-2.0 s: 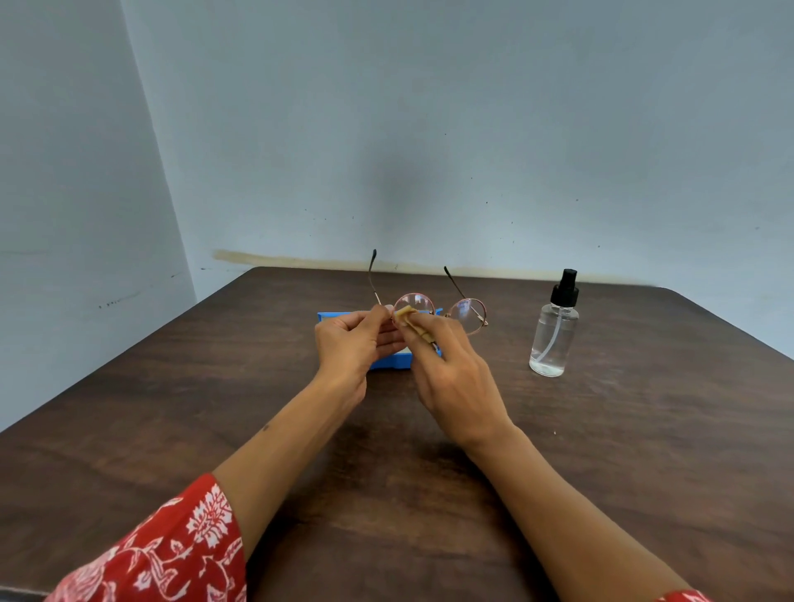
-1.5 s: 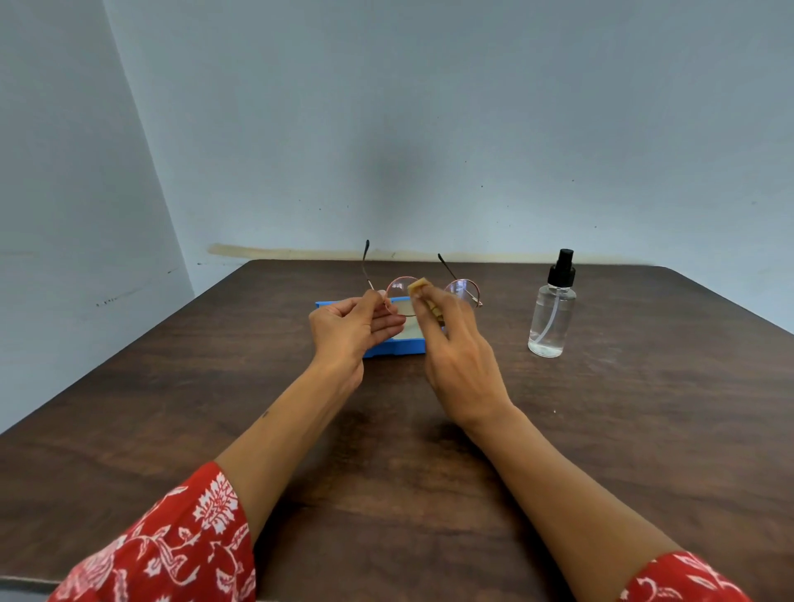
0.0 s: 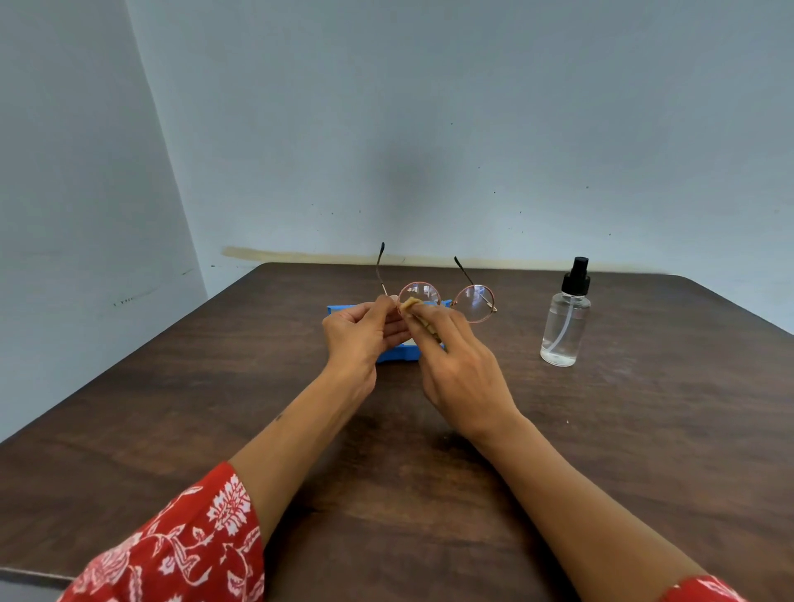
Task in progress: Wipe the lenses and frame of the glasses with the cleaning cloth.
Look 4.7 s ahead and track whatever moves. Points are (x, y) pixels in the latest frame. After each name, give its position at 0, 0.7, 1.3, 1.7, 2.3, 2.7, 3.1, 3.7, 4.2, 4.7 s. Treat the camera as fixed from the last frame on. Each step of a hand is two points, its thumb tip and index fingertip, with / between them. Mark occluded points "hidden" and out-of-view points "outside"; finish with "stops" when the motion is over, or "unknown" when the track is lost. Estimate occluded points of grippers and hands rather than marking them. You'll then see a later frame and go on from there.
metal-framed eyeglasses: (447, 302) (452, 301) (447, 299) (446, 299) (435, 293) stops
yellow cleaning cloth: (413, 308) (421, 299) (420, 302) (418, 307) (449, 291) (458, 290) (477, 276) (458, 288) (436, 293) (443, 291)
left hand: (397, 299)/(404, 305) (401, 299)/(408, 304) (398, 293)/(406, 303) (395, 296)/(404, 305) (384, 289)/(393, 299) stops
right hand: (430, 332)/(413, 305) (438, 323)/(421, 294) (433, 330)/(420, 305) (435, 323)/(418, 307) (459, 323)/(449, 292) (469, 323)/(460, 292) (484, 313)/(488, 271) (467, 320)/(463, 282) (446, 326)/(440, 287) (451, 327)/(449, 287)

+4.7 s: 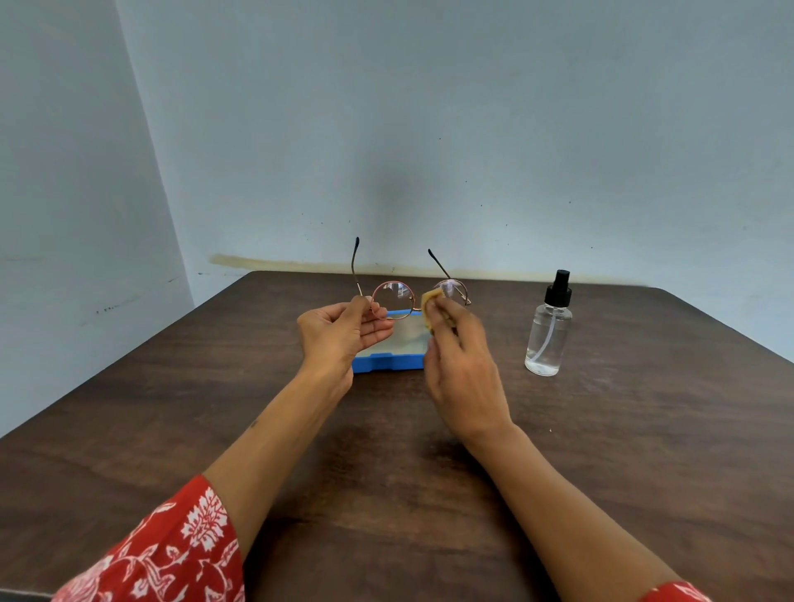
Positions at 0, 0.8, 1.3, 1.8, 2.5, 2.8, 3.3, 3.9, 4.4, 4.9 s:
metal-framed eyeglasses: (419, 304) (418, 303) (420, 305) (420, 304) (424, 307) (429, 308) (428, 308) (424, 305) (420, 298) (450, 344)
yellow cleaning cloth: (431, 302) (427, 304) (446, 298) (461, 302) (437, 304) (475, 296) (472, 298) (461, 300) (431, 341) (493, 340)
left hand: (370, 300)/(380, 309) (370, 301)/(380, 309) (370, 302)/(378, 310) (369, 300)/(378, 308) (375, 302)/(385, 312) (377, 303)/(387, 312) (378, 304)/(386, 312) (374, 302)/(383, 310) (368, 288)/(376, 295) (410, 310)/(417, 304)
right hand: (438, 337)/(437, 298) (433, 343)/(432, 301) (450, 339)/(452, 295) (461, 340)/(462, 300) (446, 338)/(445, 300) (478, 323)/(484, 292) (478, 324)/(483, 293) (463, 322)/(468, 294) (438, 343)/(432, 336) (500, 344)/(498, 329)

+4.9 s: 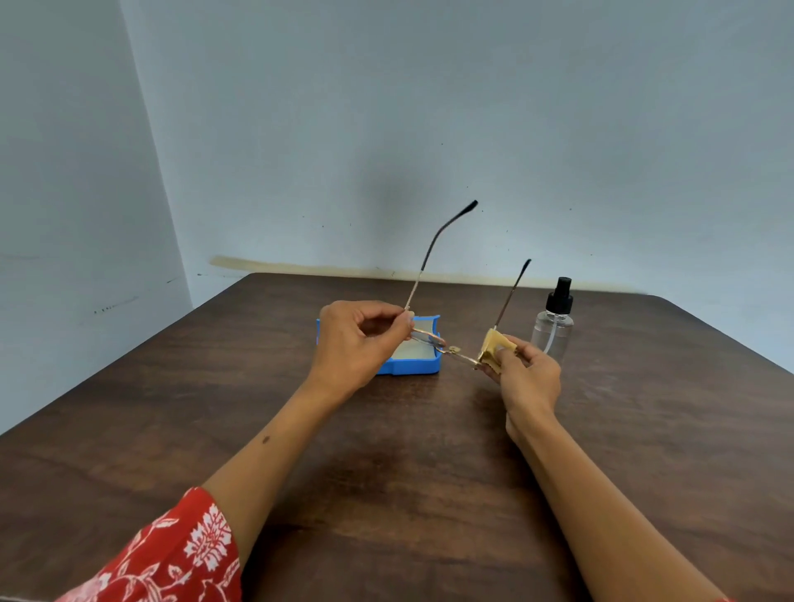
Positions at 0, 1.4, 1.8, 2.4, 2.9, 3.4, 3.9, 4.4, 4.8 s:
metal-framed eyeglasses: (452, 350) (442, 380) (446, 379) stops
yellow cleaning cloth: (494, 346) (482, 352) (485, 348) (494, 339) (499, 329) (508, 320) (509, 318) (496, 359) (499, 355)
left hand: (411, 315)/(418, 310) (398, 370)/(395, 360) (402, 373)/(401, 368) stops
right hand: (500, 350)/(499, 335) (477, 344)/(480, 338) (485, 339)/(487, 333) (495, 334)/(500, 322) (501, 324)/(502, 318) (511, 310)/(511, 311) (511, 308)/(511, 311) (497, 349)/(497, 348) (500, 339)/(501, 345)

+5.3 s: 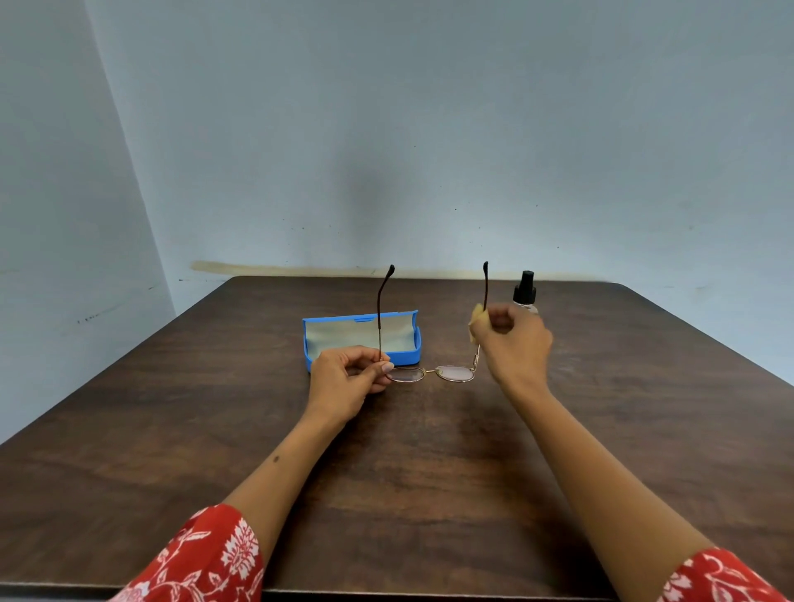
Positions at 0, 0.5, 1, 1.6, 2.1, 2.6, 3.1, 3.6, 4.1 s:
yellow cleaning cloth: (478, 320) (491, 280) (494, 267) (489, 280) (490, 291) (491, 300) (486, 319) (489, 299) (484, 315)
right hand: (479, 307)/(476, 318) (489, 280)/(488, 274) (490, 268)/(490, 263) (488, 283)/(486, 275) (489, 284)/(488, 284) (493, 289)/(493, 289) (487, 306)/(490, 307) (489, 288)/(489, 290) (483, 301)/(483, 307)

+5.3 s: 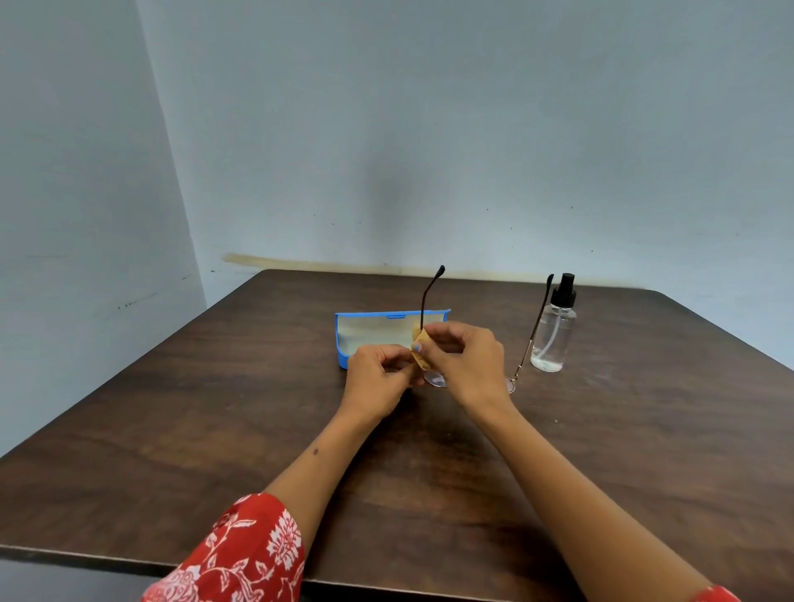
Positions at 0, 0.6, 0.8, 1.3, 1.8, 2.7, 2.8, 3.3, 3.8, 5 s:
metal-framed eyeglasses: (444, 381) (446, 379) (439, 379) (438, 378) (443, 380) (442, 380) (447, 382) (451, 381) (453, 380) (470, 375)
yellow cleaning cloth: (423, 348) (418, 323) (417, 346) (415, 341) (414, 325) (416, 319) (421, 305) (419, 301) (417, 307) (483, 325)
right hand: (417, 339)/(418, 331) (417, 320)/(418, 310) (413, 338)/(413, 332) (412, 332)/(412, 323) (413, 320)/(414, 310) (415, 310)/(416, 306) (418, 298)/(422, 294) (418, 293)/(421, 292) (415, 296)/(417, 296) (478, 311)/(480, 326)

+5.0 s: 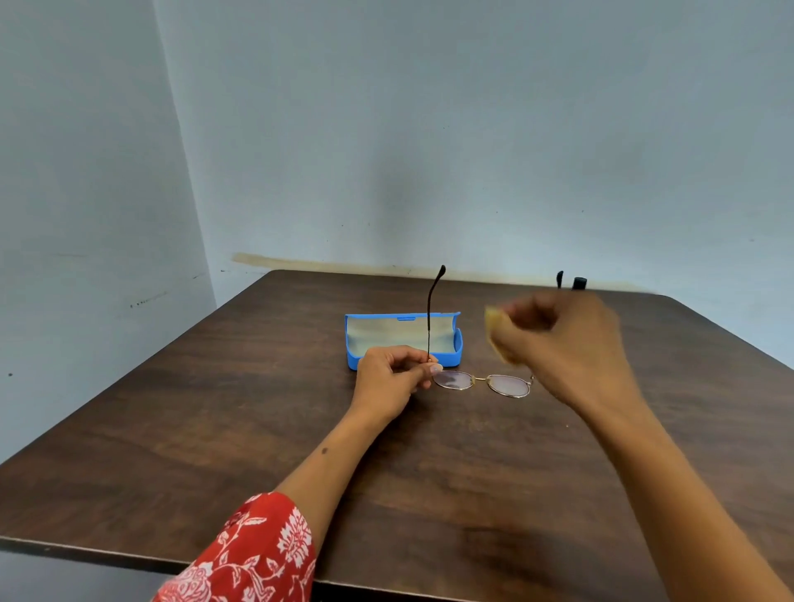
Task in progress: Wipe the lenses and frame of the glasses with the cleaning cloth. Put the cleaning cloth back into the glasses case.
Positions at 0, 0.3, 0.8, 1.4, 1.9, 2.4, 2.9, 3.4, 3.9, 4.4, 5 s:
metal-framed eyeglasses: (480, 379) (493, 388) (539, 397) (551, 406) stops
yellow cleaning cloth: (496, 329) (552, 404) (583, 393) (586, 403) (475, 414) (446, 418) (400, 417) (365, 418) (388, 345) (397, 344) (401, 350)
left hand: (439, 366)/(438, 362) (450, 372)/(449, 366) (498, 385)/(495, 379) (498, 397)/(486, 374) (474, 426)/(466, 401) (447, 410)/(439, 398) (423, 385)/(415, 382) (329, 428)/(337, 422) (358, 333)/(343, 331) (365, 334)/(362, 340) (359, 345)/(348, 327)
right hand: (491, 315)/(493, 329) (542, 387)/(536, 369) (570, 375)/(576, 360) (591, 396)/(588, 380) (488, 407)/(471, 391) (454, 411)/(440, 393) (440, 388)/(412, 394) (418, 420)/(416, 412) (436, 333)/(436, 340) (443, 338)/(439, 344) (447, 344)/(451, 336)

